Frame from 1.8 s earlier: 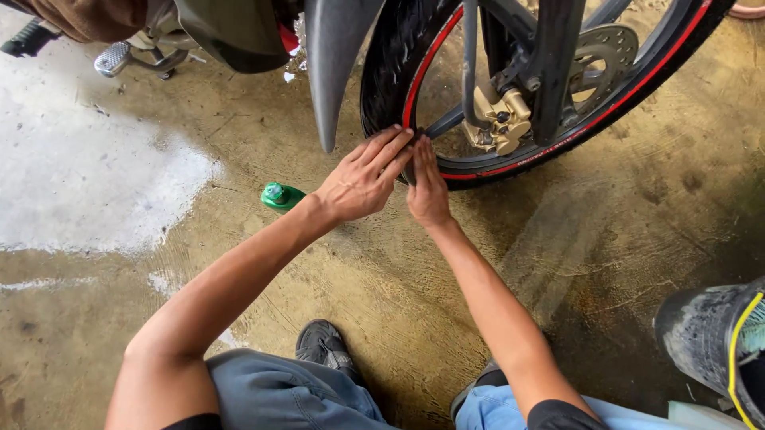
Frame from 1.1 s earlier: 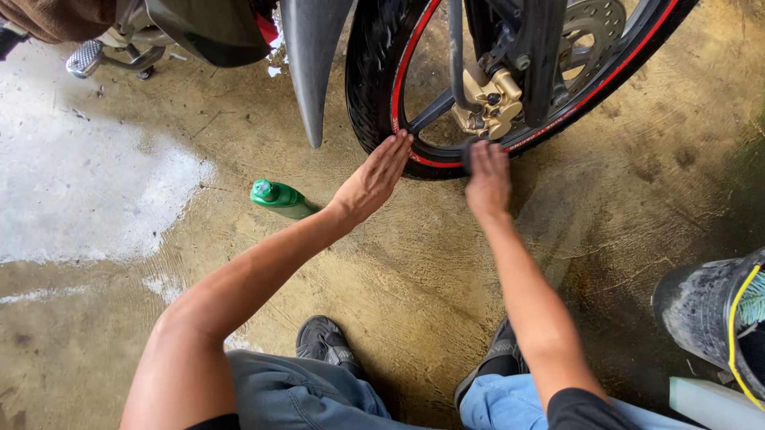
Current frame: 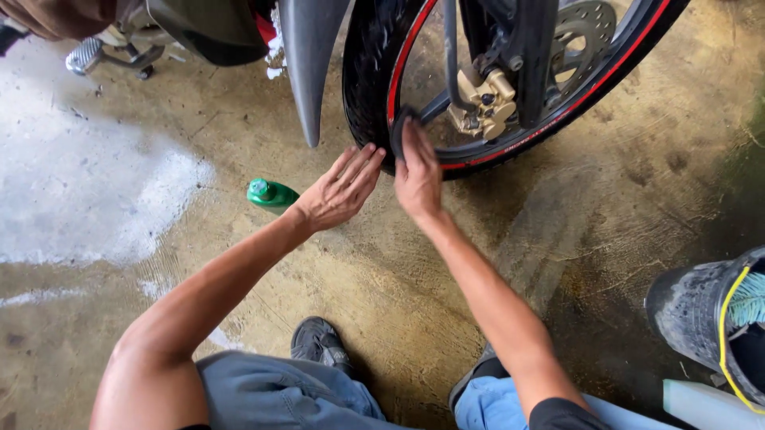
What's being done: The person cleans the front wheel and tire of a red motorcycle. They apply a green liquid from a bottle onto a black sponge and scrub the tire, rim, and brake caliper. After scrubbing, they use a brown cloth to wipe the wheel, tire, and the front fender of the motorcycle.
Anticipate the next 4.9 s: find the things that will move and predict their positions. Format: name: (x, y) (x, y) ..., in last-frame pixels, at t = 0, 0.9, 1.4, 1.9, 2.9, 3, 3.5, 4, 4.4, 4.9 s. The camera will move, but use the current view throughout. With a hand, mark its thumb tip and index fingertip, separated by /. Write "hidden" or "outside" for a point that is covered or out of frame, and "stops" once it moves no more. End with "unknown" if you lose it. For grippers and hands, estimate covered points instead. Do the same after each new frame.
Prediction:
round black sponge: (402, 134) (451, 167) (424, 149) (448, 159) (541, 131) (524, 145) (605, 80) (608, 61) (486, 146) (442, 143)
left hand: (363, 179)/(378, 164) (391, 198)/(400, 189) (397, 200)/(405, 188) (443, 178)/(448, 153) (460, 184)/(475, 155) (463, 188)/(479, 157) (469, 185)/(484, 152) (466, 186)/(483, 149) (458, 187)/(470, 159) (427, 158)/(401, 148)
right hand: (399, 143)/(401, 107) (470, 180)/(452, 168) (429, 167)/(420, 136) (452, 168)/(445, 143) (540, 141)/(535, 128) (521, 151)/(518, 136) (598, 90)/(586, 64) (610, 73)/(597, 52) (489, 161)/(488, 138) (444, 162)/(444, 142)

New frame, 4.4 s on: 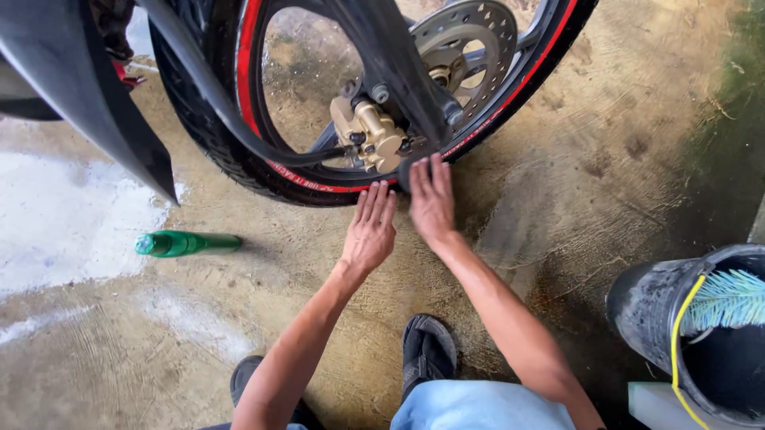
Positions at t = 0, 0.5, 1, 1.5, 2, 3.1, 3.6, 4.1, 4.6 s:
round black sponge: (412, 173) (357, 179) (334, 184) (399, 171) (352, 188) (306, 175) (354, 179) (382, 181) (521, 115)
red-striped motorcycle front wheel: (392, 57) (392, 57) (397, 46) (421, 38) (405, 37) (399, 40) (400, 49) stops
left hand: (384, 223)/(390, 193) (337, 201)/(313, 189) (284, 198)/(306, 179) (287, 177)/(306, 154) (220, 170)/(237, 145) (198, 148)/(222, 138) (335, 216)/(329, 190) (368, 218)/(369, 183) (409, 215)/(420, 180)
right hand: (419, 188)/(412, 165) (363, 198)/(359, 179) (339, 197)/(339, 177) (408, 172)/(406, 162) (350, 196)/(339, 174) (313, 188)/(304, 162) (364, 185)/(352, 162) (379, 187)/(384, 168) (517, 116)/(521, 110)

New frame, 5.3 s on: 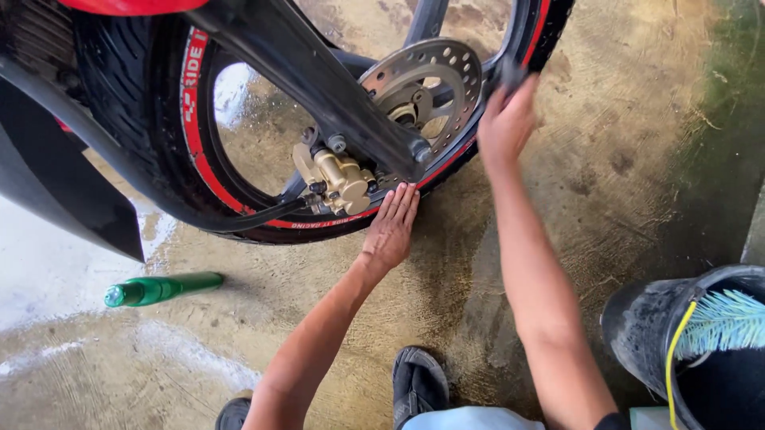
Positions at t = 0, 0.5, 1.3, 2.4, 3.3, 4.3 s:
round black sponge: (509, 76) (540, 18) (441, 175) (312, 107) (230, 110) (262, 82)
left hand: (404, 226)/(413, 190) (383, 227)/(392, 190) (372, 244)/(374, 209) (325, 222)/(317, 173) (250, 226)/(225, 165) (229, 236)/(207, 187)
right hand: (500, 81)/(513, 75) (538, 24)/(552, 23) (444, 174)/(452, 164) (339, 115)/(332, 95) (226, 121)/(240, 96) (211, 79)/(235, 4)

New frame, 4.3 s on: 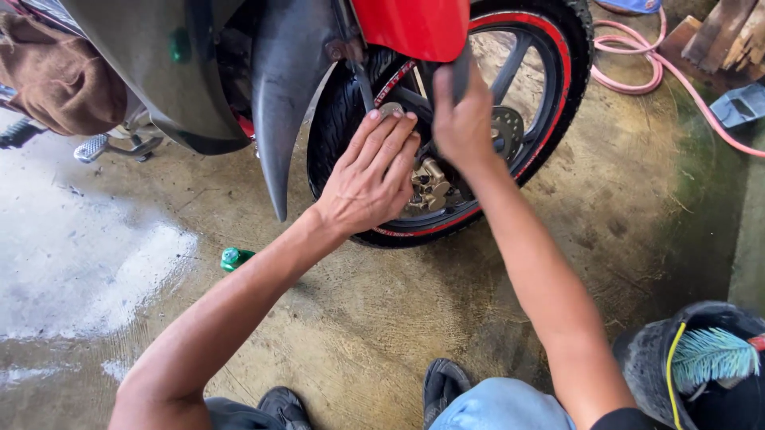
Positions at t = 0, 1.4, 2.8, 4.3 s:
round black sponge: (457, 76) (482, 148) (497, 198) (494, 185)
left hand: (405, 166)/(412, 128) (407, 158)/(414, 127) (410, 180)/(418, 158) (407, 184)/(416, 160)
right hand: (440, 68)/(450, 38) (483, 170)/(486, 151) (491, 201)/(484, 195) (498, 196)/(501, 180)

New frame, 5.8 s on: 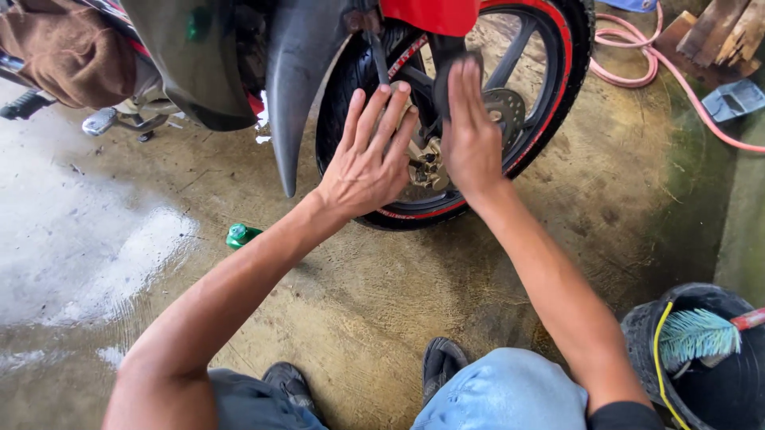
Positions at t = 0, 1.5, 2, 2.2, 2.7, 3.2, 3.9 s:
round black sponge: (452, 84) (85, 155) (94, 157) (55, 166) (124, 180) (267, 177) (261, 132)
brown cloth: (74, 53) (74, 53) (46, 81) (69, 103) (263, 138) (399, 135) (368, 132)
left hand: (403, 152)/(413, 104) (36, 117)/(75, 138) (87, 110)/(12, 80) (65, 114)/(65, 112) (170, 129)/(168, 80) (315, 108)/(319, 111) (253, 77)/(255, 47)
right hand: (461, 106)/(458, 64) (119, 87)/(63, 19) (31, 75)/(49, 82) (10, 62)/outside (316, 80)/(282, 42) (424, 89)/(405, 65) (478, 148)/(454, 131)

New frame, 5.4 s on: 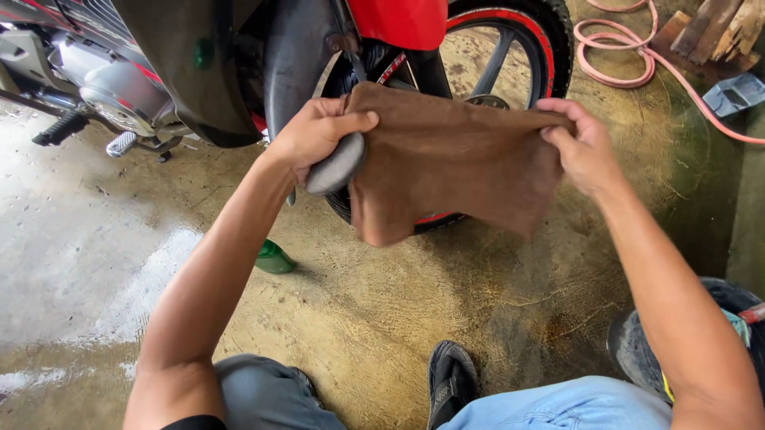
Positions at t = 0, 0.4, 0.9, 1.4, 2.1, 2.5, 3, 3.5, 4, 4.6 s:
round black sponge: (336, 164) (330, 179) (386, 201) (375, 185) (304, 83) (309, 66) (308, 72) (307, 67) (307, 81) (297, 79)
brown cloth: (452, 161) (485, 138) (439, 161) (461, 102) (421, 23) outside outside outside outside outside
left hand: (371, 117)/(370, 125) (379, 125)/(377, 81) (428, 141)/(417, 166) (407, 140)/(449, 123) (293, 31)/(276, 31) (317, 43)/(298, 24) (298, 63)/(283, 61) (302, 54)/(276, 29) (338, 93)/(288, 22) (315, 93)/(281, 27)
right hand: (536, 136)/(532, 102) (591, 105)/(611, 110) (461, 179)/(444, 168) (416, 143)/(411, 132) unknown

